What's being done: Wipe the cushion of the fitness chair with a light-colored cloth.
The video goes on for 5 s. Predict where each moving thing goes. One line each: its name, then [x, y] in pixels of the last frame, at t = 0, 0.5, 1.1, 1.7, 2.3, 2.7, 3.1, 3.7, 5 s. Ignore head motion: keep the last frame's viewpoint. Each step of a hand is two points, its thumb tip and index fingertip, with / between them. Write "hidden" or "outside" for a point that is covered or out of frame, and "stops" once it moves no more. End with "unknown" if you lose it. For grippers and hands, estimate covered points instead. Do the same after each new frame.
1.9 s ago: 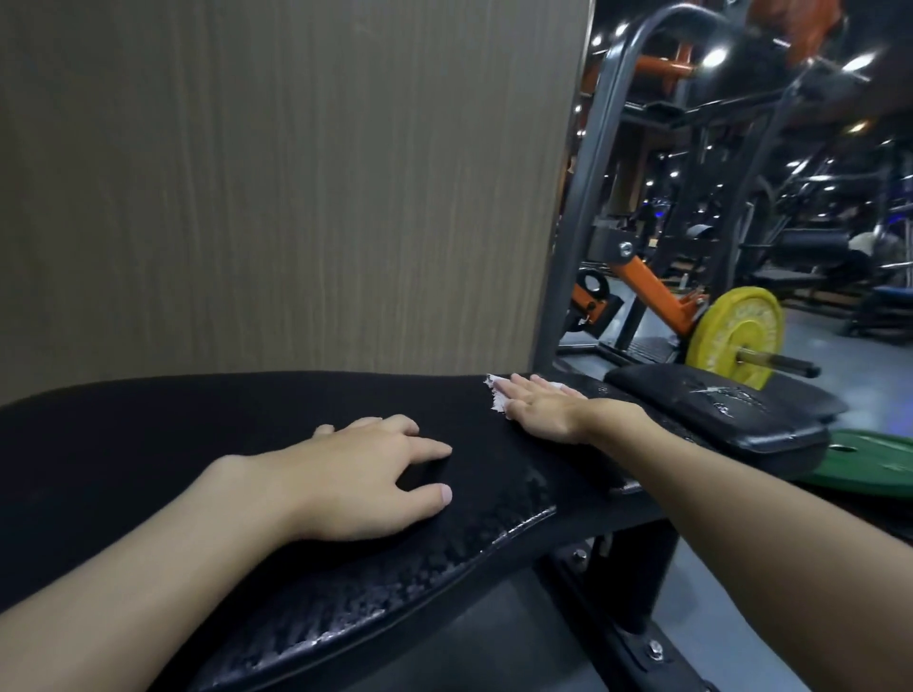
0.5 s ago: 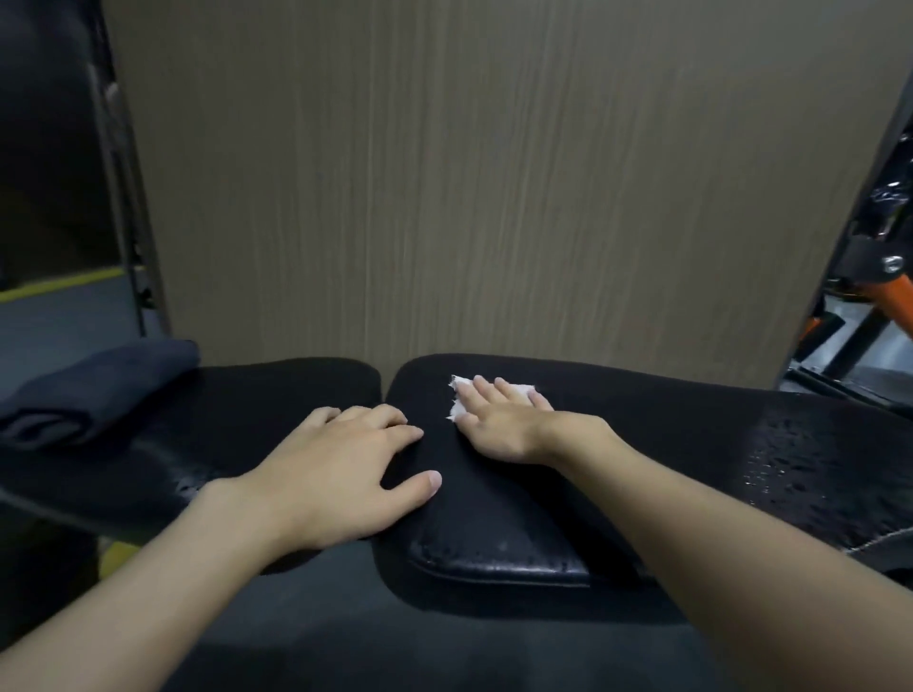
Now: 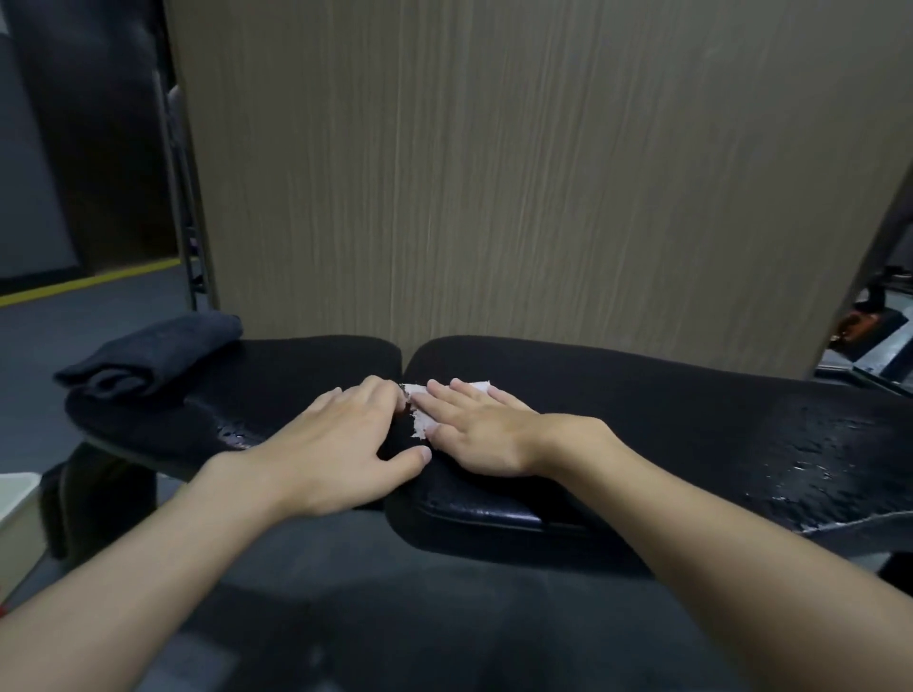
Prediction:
light-colored cloth: [439, 405] [677, 436] outside [859, 469] [561, 474] [413, 491] [504, 519] [571, 518] [829, 509]
left hand: [432, 448]/[408, 417] [678, 486]/[658, 441] outside [738, 465]/[760, 459] [482, 437]/[510, 440] [431, 379]/[453, 403] [501, 384]/[506, 428] [574, 412]/[555, 455] [758, 460]/[777, 459]
right hand: [432, 422]/[412, 387] [676, 454]/[643, 412] outside [856, 485]/[807, 440] [543, 502]/[543, 458] [405, 473]/[415, 446] [517, 531]/[520, 472] [570, 533]/[583, 471] [884, 512]/[829, 469]

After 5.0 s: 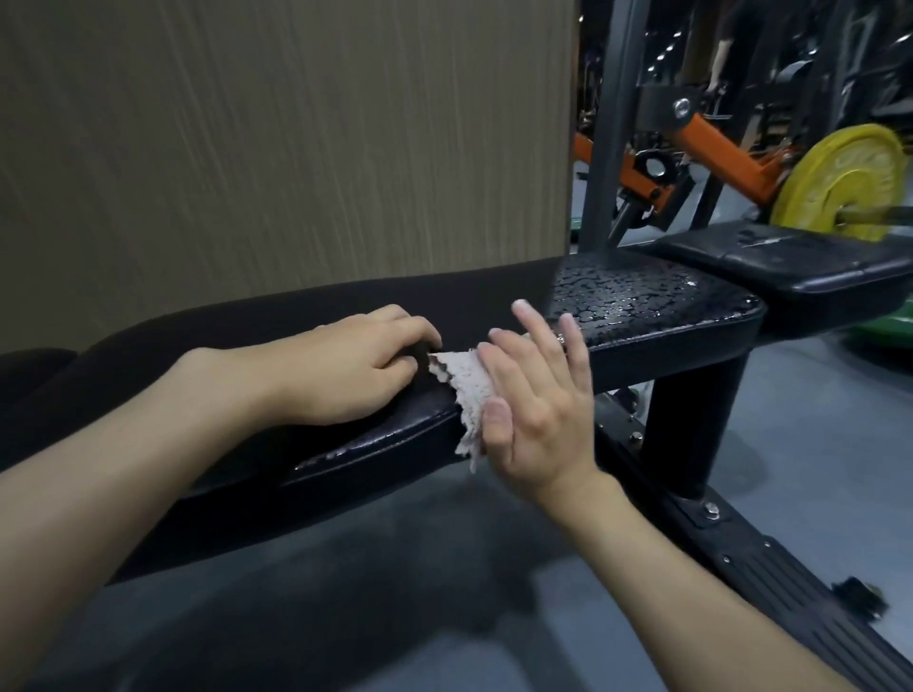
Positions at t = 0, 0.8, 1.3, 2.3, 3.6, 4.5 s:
light-colored cloth: [478, 388] [601, 327] [656, 339] [717, 297] [584, 260] [419, 288]
left hand: [413, 359]/[444, 351] [520, 341]/[548, 301] [516, 347]/[556, 285] [595, 321]/[591, 260] [510, 295]/[495, 254] [324, 324]/[311, 283]
right hand: [501, 376]/[491, 345] [610, 328]/[649, 296] [623, 320]/[664, 366] [706, 294]/[736, 315] [572, 249]/[596, 269] [413, 277]/[433, 300]

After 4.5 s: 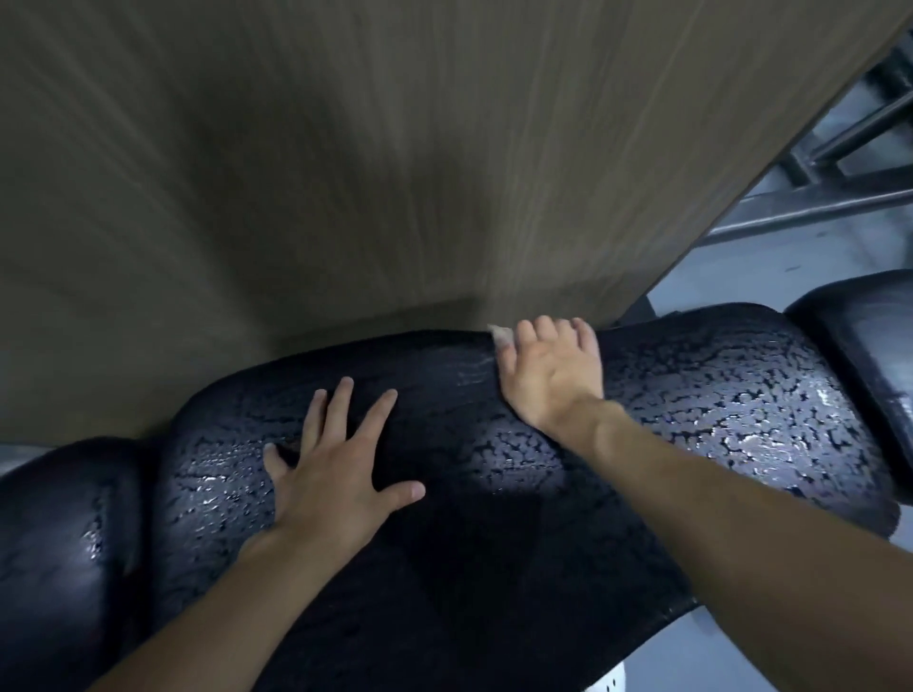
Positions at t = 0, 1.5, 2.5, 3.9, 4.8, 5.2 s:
light-colored cloth: [509, 338] [215, 392] [164, 583] [851, 507] [874, 312] [871, 326]
left hand: [426, 479]/[387, 380] [217, 583]/[155, 506] [56, 652]/[78, 591] [731, 546]/[685, 489] [862, 383]/[852, 332] outside/[851, 349]
right hand: [507, 339]/[522, 344] [198, 401]/[234, 382] [126, 687]/[157, 616] [866, 525]/[819, 496] [877, 331]/[842, 283] [871, 347]/[849, 295]

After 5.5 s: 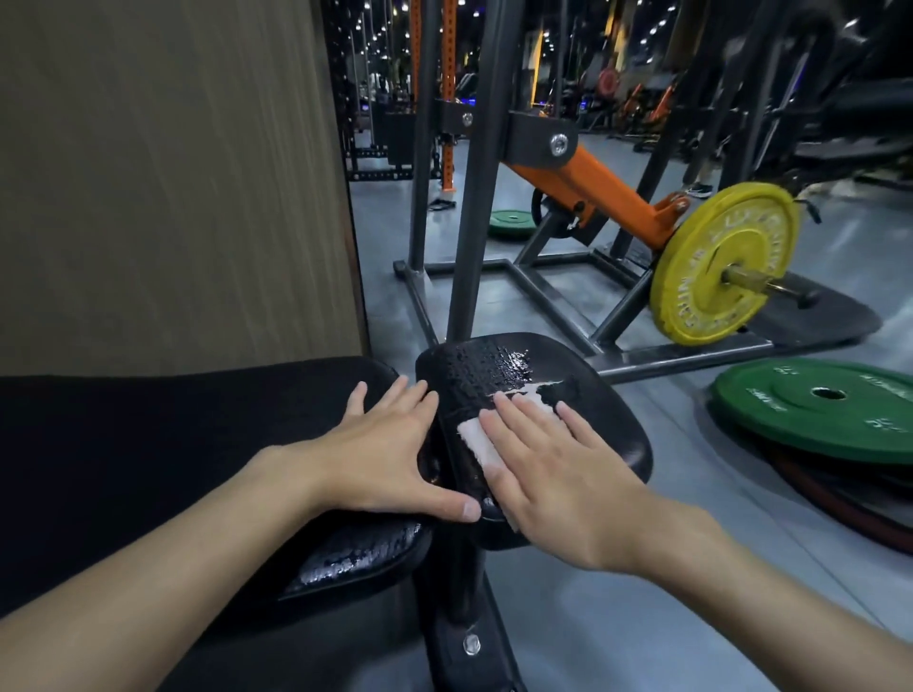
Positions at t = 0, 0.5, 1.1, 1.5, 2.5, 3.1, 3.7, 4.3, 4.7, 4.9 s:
light-colored cloth: [499, 432] [472, 340] [536, 415] [511, 344] [452, 365] [470, 408] [528, 457] [591, 468] [617, 426] [620, 417]
left hand: [475, 513]/[435, 386] [486, 525]/[437, 387] [490, 528]/[437, 389] [489, 527]/[441, 388] [493, 524]/[436, 398] [493, 526]/[439, 403] [435, 465]/[445, 408] [426, 452]/[446, 408] [455, 484]/[443, 397] [493, 489]/[438, 386]
right hand: [497, 466]/[480, 405] [465, 343]/[470, 324] [533, 431]/[517, 393] [506, 349]/[509, 328] [449, 368]/[444, 337] [466, 422]/[459, 378] [538, 482]/[526, 444] [587, 489]/[589, 435] [623, 420]/[628, 396] [623, 402]/[604, 430]

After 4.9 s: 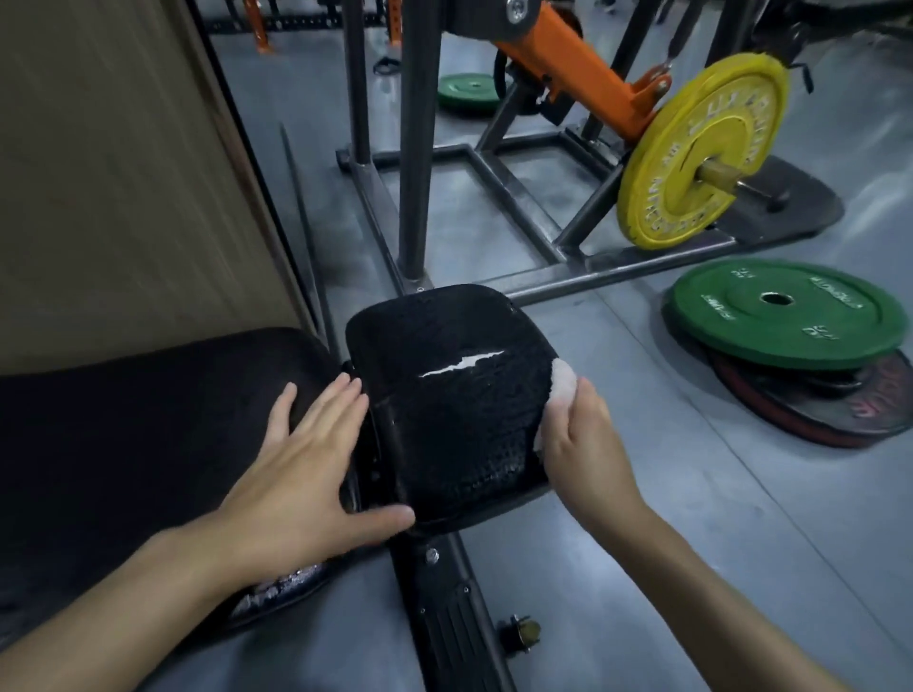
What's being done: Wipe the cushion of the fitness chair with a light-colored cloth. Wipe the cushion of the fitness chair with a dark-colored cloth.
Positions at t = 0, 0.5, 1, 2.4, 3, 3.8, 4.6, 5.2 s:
light-colored cloth: [559, 394] [527, 346] hidden [409, 456] [298, 463] hidden hidden outside
left hand: [415, 514]/[365, 374] [421, 493]/[353, 372] [422, 513]/[350, 377] [353, 479]/[309, 391] [282, 500]/[300, 445] unknown
right hand: [562, 384]/[544, 402] [518, 343]/[536, 361] [401, 292]/[416, 303] [415, 534]/[387, 491] [314, 453]/[274, 451] unknown

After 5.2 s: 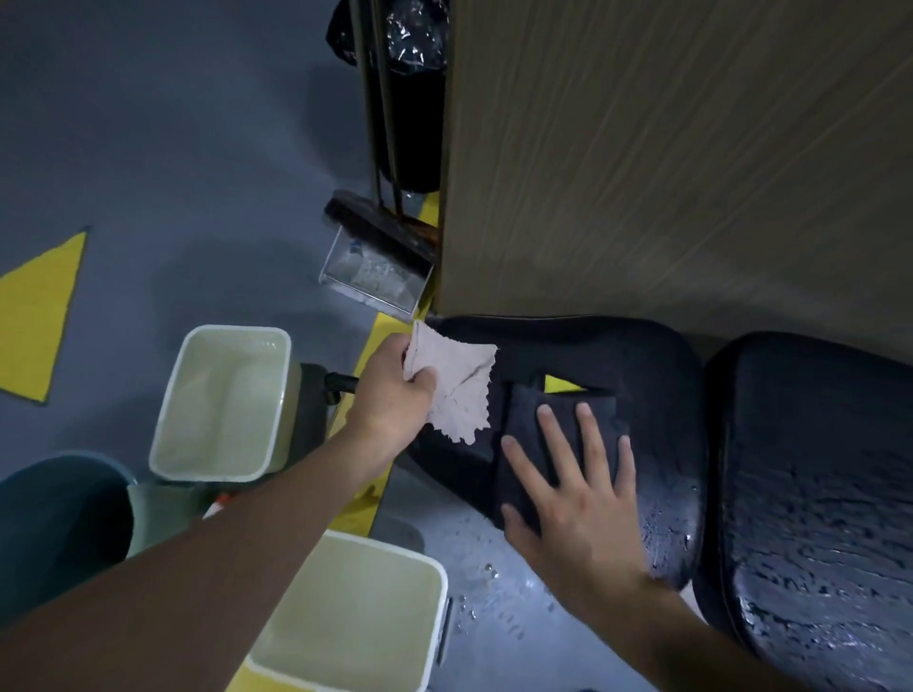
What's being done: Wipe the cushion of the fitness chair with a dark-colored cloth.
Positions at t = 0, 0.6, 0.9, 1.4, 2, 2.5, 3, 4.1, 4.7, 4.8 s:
light-colored cloth: [451, 380] [461, 392] [454, 373] [464, 379] [471, 387] [466, 394] [455, 382] [460, 381] [452, 388] [447, 391]
dark gray folded cloth: [562, 449] [583, 371] [587, 485] [656, 372] [680, 380] [606, 367] [567, 431] [685, 596] [696, 449] [687, 405]
left hand: [426, 363]/[428, 352] [462, 381]/[452, 315] [501, 401]/[494, 341] [519, 410]/[509, 348] [534, 438]/[487, 341] [496, 391]/[481, 337] [489, 391]/[483, 339] [497, 393]/[494, 345] [561, 477]/[536, 351] [560, 476]/[526, 353]
right hand: [510, 508]/[514, 448] [523, 395]/[532, 343] [541, 556]/[527, 485] [587, 377]/[594, 329] [634, 373]/[645, 330] [548, 379]/[545, 325] [490, 470]/[497, 398] [624, 609]/[614, 557] [650, 427]/[685, 375] [653, 383]/[676, 335]

